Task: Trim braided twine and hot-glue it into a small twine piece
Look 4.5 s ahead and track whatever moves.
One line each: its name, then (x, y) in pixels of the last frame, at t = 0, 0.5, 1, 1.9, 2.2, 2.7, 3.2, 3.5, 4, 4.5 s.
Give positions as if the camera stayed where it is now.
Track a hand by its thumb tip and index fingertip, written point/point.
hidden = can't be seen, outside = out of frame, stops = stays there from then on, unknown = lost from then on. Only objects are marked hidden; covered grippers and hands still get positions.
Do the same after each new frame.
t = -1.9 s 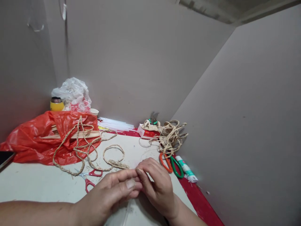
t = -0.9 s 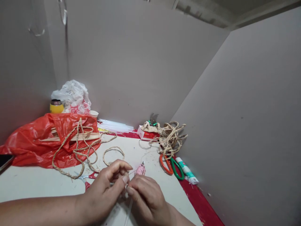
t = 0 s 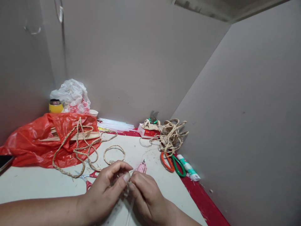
pink hot glue gun: (142, 169) (142, 169) (142, 169) (158, 170) (150, 174) (141, 153) (135, 151) (134, 160) (146, 163) (148, 167)
looped braided twine piece: (114, 154) (114, 154) (114, 154) (108, 158) (94, 150) (98, 176) (120, 158) (121, 168) (132, 166) (129, 173)
left hand: (165, 172)/(169, 172) (165, 175)/(167, 171) (151, 153)/(156, 150) (149, 160)/(153, 160) (157, 152)/(157, 148) (171, 179)/(172, 166) (169, 172)/(163, 177) (171, 180)/(170, 185) (167, 171)/(162, 173) (162, 174)/(160, 171)
right hand: (166, 183)/(164, 192) (165, 185)/(162, 190) (183, 172)/(177, 161) (211, 186)/(208, 160) (193, 178)/(193, 184) (196, 169)/(178, 154) (167, 160)/(165, 165) (164, 167)/(163, 171) (167, 161)/(169, 168) (165, 166)/(167, 176)

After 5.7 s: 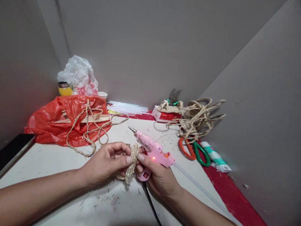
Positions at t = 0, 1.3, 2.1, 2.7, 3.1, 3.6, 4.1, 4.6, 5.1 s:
pink hot glue gun: (154, 151) (157, 149) (150, 152) (150, 152) (149, 152) (150, 152) (148, 154) (152, 151) (153, 151)
left hand: (172, 157)/(166, 155) (171, 156)/(164, 155) (171, 161)/(165, 157) (170, 157)/(163, 155) (170, 158)/(164, 156) (167, 149)/(160, 147) (164, 148)/(160, 141) (161, 145)/(167, 151) (163, 148)/(167, 151)
right hand: (174, 152)/(172, 154) (177, 148)/(174, 155) (170, 152)/(170, 159) (169, 153)/(170, 161) (169, 154)/(170, 161) (169, 155)/(167, 151) (166, 161)/(166, 162) (170, 152)/(172, 158) (170, 152)/(172, 158)

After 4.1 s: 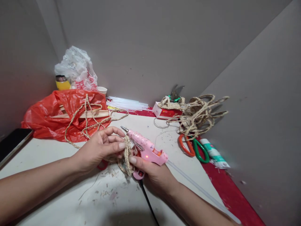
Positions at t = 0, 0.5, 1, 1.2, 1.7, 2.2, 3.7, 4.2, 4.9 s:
pink hot glue gun: (147, 150) (151, 147) (152, 147) (154, 146) (152, 147) (152, 146) (151, 151) (151, 148) (152, 156)
looped braided twine piece: (127, 156) (129, 155) (131, 153) (132, 150) (128, 150) (127, 150) (124, 150) (124, 146) (117, 139)
left hand: (163, 144)/(159, 137) (160, 141)/(166, 147) (162, 144)/(166, 148) (152, 128)/(162, 143) (164, 146)/(160, 146) (163, 143)/(157, 144) (162, 143)/(160, 142) (159, 140)/(155, 136) (154, 130)/(151, 128)
right hand: (165, 157)/(165, 158) (169, 149)/(171, 154) (170, 148)/(171, 154) (171, 146)/(173, 151) (169, 148)/(167, 153) (169, 149)/(170, 150) (167, 152)/(168, 154) (171, 147)/(169, 144) (170, 151)/(167, 135)

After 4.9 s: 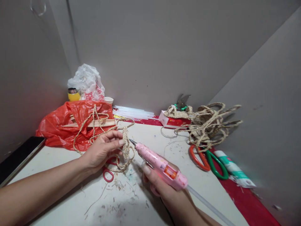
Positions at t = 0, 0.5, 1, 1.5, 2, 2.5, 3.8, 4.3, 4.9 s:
pink hot glue gun: (160, 166) (159, 166) (158, 166) (158, 167) (157, 167) hidden (154, 171) (154, 172) (134, 193)
looped braided twine piece: (126, 148) (126, 148) (126, 148) (126, 147) (125, 146) (124, 146) (122, 142) (120, 140) (112, 132)
left hand: (161, 140)/(158, 137) (162, 140)/(159, 138) (162, 141)/(159, 139) (162, 140)/(159, 137) (161, 139)/(158, 136) (160, 138)/(156, 136) (157, 135)/(155, 132) (157, 132)/(154, 130) (151, 124)/(148, 121)

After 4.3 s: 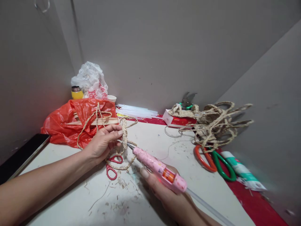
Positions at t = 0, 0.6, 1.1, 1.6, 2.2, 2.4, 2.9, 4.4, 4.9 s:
pink hot glue gun: (159, 170) (138, 191) (124, 196) (131, 204) stops
looped braided twine piece: (124, 138) (116, 130) (114, 143) (135, 153) (139, 158) (140, 158) (140, 159) (148, 161) (149, 167)
left hand: (160, 131)/(158, 128) (155, 122)/(152, 119) (163, 138)/(158, 133) (189, 154)/(180, 145) (186, 152)/(180, 143) (186, 152)/(181, 144) (186, 156)/(179, 149) (185, 169)/(187, 157) (186, 170)/(187, 168)
right hand: (177, 168)/(170, 151) (171, 193)/(180, 193) (177, 199)/(174, 184) (199, 162)/(188, 159) (194, 162)/(193, 171) (191, 164)/(192, 171) (183, 168)/(192, 168) (192, 167)/(194, 156) (195, 171)/(196, 162)

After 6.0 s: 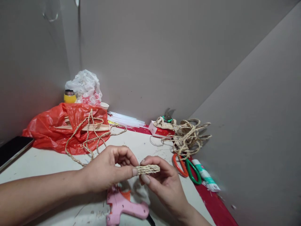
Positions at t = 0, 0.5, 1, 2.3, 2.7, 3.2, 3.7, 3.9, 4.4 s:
looped braided twine piece: (145, 169) (141, 169) (140, 170) (144, 168) (142, 169) (131, 158) (131, 155) (134, 152) (131, 178)
left hand: (176, 172)/(173, 168) (174, 177)/(174, 167) (170, 173)/(172, 171) (171, 174)/(174, 168) (171, 178)/(173, 175) (172, 156)/(165, 152) (169, 147)/(167, 147) (158, 127)/(158, 124) (169, 183)/(170, 176)
right hand: (176, 173)/(177, 164) (177, 171)/(178, 164) (176, 175)/(179, 163) (177, 172)/(178, 163) (176, 174)/(176, 164) (172, 173)/(173, 159) (176, 161)/(177, 158) (183, 156)/(183, 155) (171, 180)/(168, 178)

